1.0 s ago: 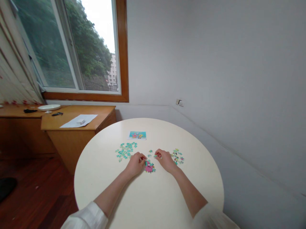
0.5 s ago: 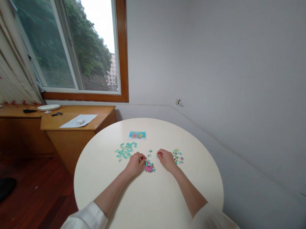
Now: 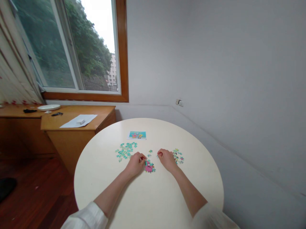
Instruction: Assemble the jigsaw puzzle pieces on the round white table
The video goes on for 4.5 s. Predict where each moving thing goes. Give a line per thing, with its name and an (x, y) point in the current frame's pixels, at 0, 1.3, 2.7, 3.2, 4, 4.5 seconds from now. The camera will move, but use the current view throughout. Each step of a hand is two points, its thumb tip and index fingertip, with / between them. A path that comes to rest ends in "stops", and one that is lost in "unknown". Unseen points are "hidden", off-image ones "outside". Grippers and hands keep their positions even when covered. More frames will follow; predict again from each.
left hand: (143, 160)/(147, 160) (143, 160)/(146, 160) (152, 167)/(152, 163) (151, 169)/(152, 163) (150, 167)/(151, 162) (148, 167)/(152, 162)
right hand: (160, 154)/(157, 155) (153, 157)/(152, 156) (161, 153)/(159, 153) (172, 150)/(168, 151) (164, 153)/(163, 153) (161, 154)/(159, 153)

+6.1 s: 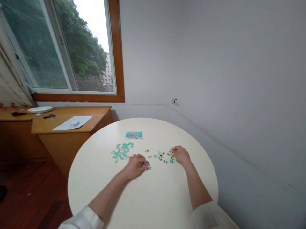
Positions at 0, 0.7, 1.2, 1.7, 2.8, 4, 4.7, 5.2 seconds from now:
left hand: (148, 167)/(149, 165) (147, 166)/(148, 165) (147, 166)/(148, 165) (147, 166)/(148, 165) (143, 163)/(146, 163) stops

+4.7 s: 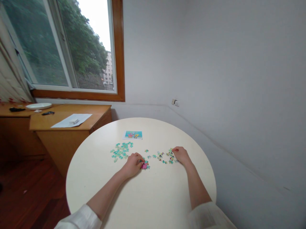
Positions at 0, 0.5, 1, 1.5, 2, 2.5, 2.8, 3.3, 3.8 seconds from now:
pale green jigsaw piece: hidden (173, 155) (173, 155) (168, 155) (161, 154) (158, 153) stops
right hand: (174, 151)/(172, 152) (177, 153)/(173, 152) (176, 155)/(173, 156) (172, 155)/(168, 157) (166, 156)/(162, 159) (165, 155)/(160, 155) (168, 153)/(165, 153) (172, 152)/(170, 153) (179, 152)/(175, 152)

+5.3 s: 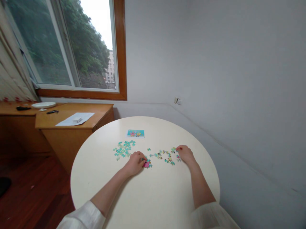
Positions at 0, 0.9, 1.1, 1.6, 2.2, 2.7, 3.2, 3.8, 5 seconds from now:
right hand: (180, 151)/(176, 151) (179, 151)/(175, 151) (179, 151)/(175, 151) (176, 152)/(174, 153) (174, 157)/(173, 157) (172, 158)/(172, 159) (170, 159)/(172, 160) (169, 157)/(171, 159) (162, 152)/(159, 153)

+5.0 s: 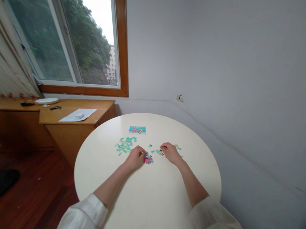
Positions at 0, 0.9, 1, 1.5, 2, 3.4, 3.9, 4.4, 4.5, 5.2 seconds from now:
green multicolored jigsaw piece: hidden hidden hidden (170, 153) (170, 153) (170, 153) (170, 153) (170, 152) (170, 151) (162, 147)
right hand: (164, 148)/(160, 149) (166, 149)/(163, 147) (166, 148)/(163, 147) (172, 146)/(168, 145) (174, 155)/(172, 154) (178, 151)/(176, 152) (174, 152)/(173, 151) (171, 155)/(171, 151) (171, 155)/(171, 151) (161, 149)/(161, 147)

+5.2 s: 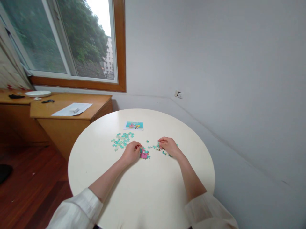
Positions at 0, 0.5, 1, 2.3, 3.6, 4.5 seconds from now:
green multicolored jigsaw piece: (159, 142) (152, 147) (150, 150) stops
left hand: (139, 147)/(142, 148) (138, 149)/(143, 150) (139, 149)/(143, 150) (143, 155)/(146, 152) (143, 154)/(145, 152) (146, 160)/(149, 153)
right hand: (158, 144)/(158, 143) (151, 149)/(151, 148) (150, 151)/(150, 150) (151, 151)/(148, 151) (152, 151)/(149, 150) (151, 154)/(150, 150)

